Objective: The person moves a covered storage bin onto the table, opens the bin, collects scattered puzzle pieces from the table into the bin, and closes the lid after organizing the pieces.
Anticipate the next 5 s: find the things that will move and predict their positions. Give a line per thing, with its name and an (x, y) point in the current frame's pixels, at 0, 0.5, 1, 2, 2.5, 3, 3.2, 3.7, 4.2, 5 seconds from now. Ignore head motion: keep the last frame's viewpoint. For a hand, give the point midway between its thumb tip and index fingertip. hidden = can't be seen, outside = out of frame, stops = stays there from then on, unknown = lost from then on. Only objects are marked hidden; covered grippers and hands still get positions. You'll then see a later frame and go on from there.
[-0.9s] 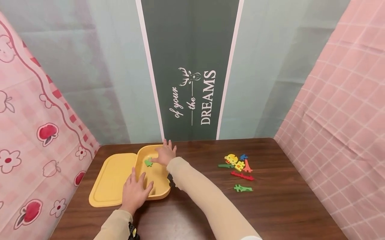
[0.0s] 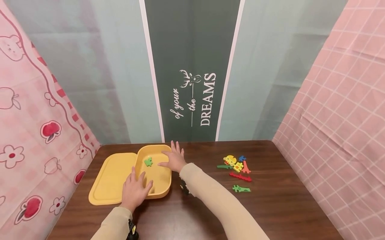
right hand: (162, 159) (168, 160) (175, 160) unknown

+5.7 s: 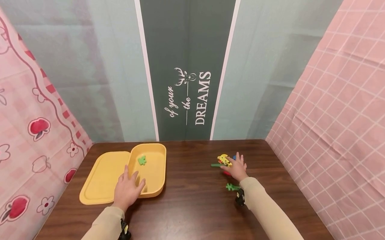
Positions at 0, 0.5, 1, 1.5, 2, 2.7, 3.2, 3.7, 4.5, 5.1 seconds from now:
small yellow square puzzle piece: (229, 164) (229, 164) (229, 164) (232, 165) (232, 167) (230, 166) (227, 164) (224, 161) (213, 159) (205, 159)
right hand: (228, 164) (235, 166) (238, 167) (238, 167) (237, 169) (236, 169) (233, 167) (228, 164) (218, 161) (211, 161)

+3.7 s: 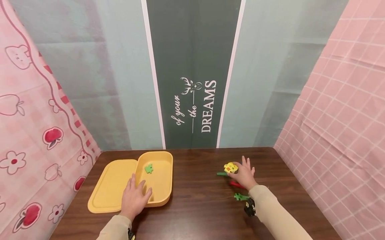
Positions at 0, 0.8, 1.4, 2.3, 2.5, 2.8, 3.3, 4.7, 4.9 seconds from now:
small yellow square puzzle piece: (231, 168) (220, 166) (212, 166) (204, 166) (202, 166) (200, 166) (195, 165) (188, 165) (187, 164)
right hand: (235, 171) (225, 168) (217, 168) (208, 169) (207, 169) (204, 169) (199, 168) (192, 167) (191, 167)

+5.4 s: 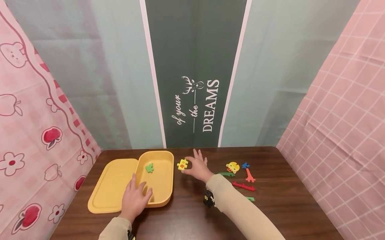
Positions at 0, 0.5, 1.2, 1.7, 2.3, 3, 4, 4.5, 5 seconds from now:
small yellow square puzzle piece: (182, 165) (178, 165) (173, 165) (170, 164) (162, 164) (160, 166) stops

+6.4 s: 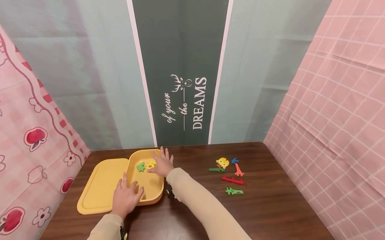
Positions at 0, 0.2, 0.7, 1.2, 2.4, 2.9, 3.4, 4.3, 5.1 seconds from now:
right hand: (151, 162) (153, 163) (165, 166) unknown

